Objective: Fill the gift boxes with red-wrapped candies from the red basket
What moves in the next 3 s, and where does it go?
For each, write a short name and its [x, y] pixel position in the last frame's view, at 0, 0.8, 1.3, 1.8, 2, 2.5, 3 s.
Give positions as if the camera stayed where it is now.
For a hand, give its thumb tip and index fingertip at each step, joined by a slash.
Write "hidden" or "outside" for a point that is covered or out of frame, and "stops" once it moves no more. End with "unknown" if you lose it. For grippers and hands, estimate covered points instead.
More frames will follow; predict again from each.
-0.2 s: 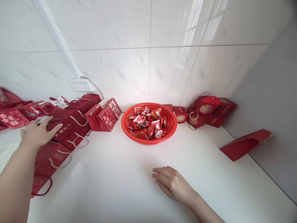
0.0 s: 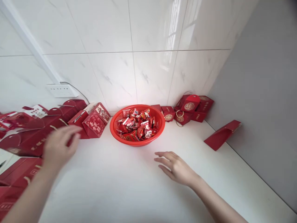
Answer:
red gift box with white interior: [189, 104] [189, 104] [164, 174] [153, 169] stops
left hand: [79, 138]/[79, 130] [152, 171]/[157, 157] [144, 162]/[152, 160] [150, 173]/[152, 157] [143, 171]/[147, 163] [143, 166]/[136, 172] [148, 177]/[146, 172]
right hand: [162, 166]/[155, 162] [195, 99]/[193, 97] [175, 170]/[171, 176] [159, 189]/[156, 189] [156, 196]/[150, 175] [167, 169]/[166, 172] [166, 165]/[159, 165]

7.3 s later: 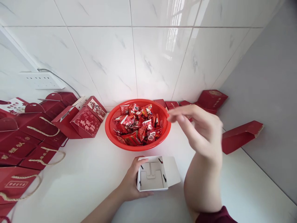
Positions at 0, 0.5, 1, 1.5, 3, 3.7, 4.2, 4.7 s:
red and yellow candy packet: [147, 110] [147, 110] [147, 109] [156, 105] [154, 109] [155, 104] [153, 107] [149, 114]
right hand: [175, 115]/[167, 114] [148, 118]/[149, 116] [149, 108]/[150, 107] [154, 102]/[154, 102] [152, 102]/[150, 104] [151, 107]/[151, 105] [149, 104]/[149, 107] [149, 116]/[151, 114]

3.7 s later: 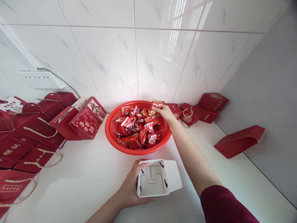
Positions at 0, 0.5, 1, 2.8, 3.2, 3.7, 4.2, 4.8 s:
red and yellow candy packet: [157, 106] [154, 110] [150, 116] hidden hidden hidden hidden hidden
right hand: [152, 109]/[153, 107] [151, 106]/[151, 109] [150, 118]/[152, 116] [146, 128]/[146, 126] [146, 131]/[147, 129] [146, 130]/[146, 129] [144, 121]/[143, 121] [148, 134]/[148, 132]

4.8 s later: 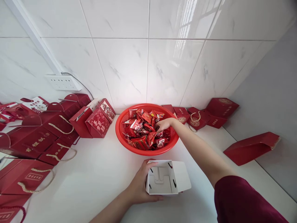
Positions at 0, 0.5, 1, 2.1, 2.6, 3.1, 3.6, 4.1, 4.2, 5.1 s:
red candy packet with white dots: hidden hidden hidden hidden [157, 130] [155, 125] [157, 128] [154, 120] [153, 121] [154, 115]

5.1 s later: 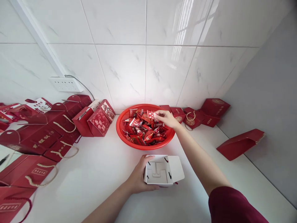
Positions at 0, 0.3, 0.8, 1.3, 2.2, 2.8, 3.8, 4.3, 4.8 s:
red candy packet with white dots: [152, 115] [157, 143] [157, 168] stops
left hand: [158, 191]/[154, 156] [159, 190]/[153, 154] [153, 194]/[149, 157] [150, 138]/[145, 137] [141, 122]/[139, 126] [141, 123]/[142, 126] [138, 122]/[136, 117] [151, 126]/[151, 124] [155, 128]/[156, 128]
right hand: [154, 117]/[153, 117] [162, 149]/[159, 144] [164, 169]/[158, 165] [157, 139]/[162, 145] [156, 133]/[157, 136] [154, 133]/[158, 138] [157, 142]/[151, 138] [162, 127]/[156, 123] [159, 119]/[161, 124]

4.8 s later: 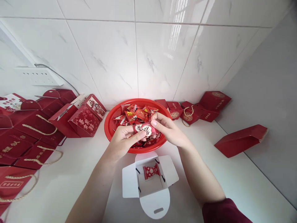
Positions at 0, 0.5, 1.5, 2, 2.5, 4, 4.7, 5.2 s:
red candy packet with white heart label: [145, 129] [146, 132] [145, 126] [147, 135] [155, 124] [145, 181] stops
left hand: [146, 132]/[149, 131] [148, 133]/[151, 134] [142, 128]/[143, 130] [145, 139]/[140, 144] [144, 133]/[145, 130] [135, 146]/[136, 145] [135, 140]/[138, 140] [134, 139]/[137, 139]
right hand: [151, 122]/[154, 127] [154, 124]/[160, 136] [146, 127]/[150, 131] [148, 125]/[150, 131] [157, 118]/[161, 124] [157, 134]/[152, 139] [146, 131]/[146, 126] [146, 145]/[149, 143]

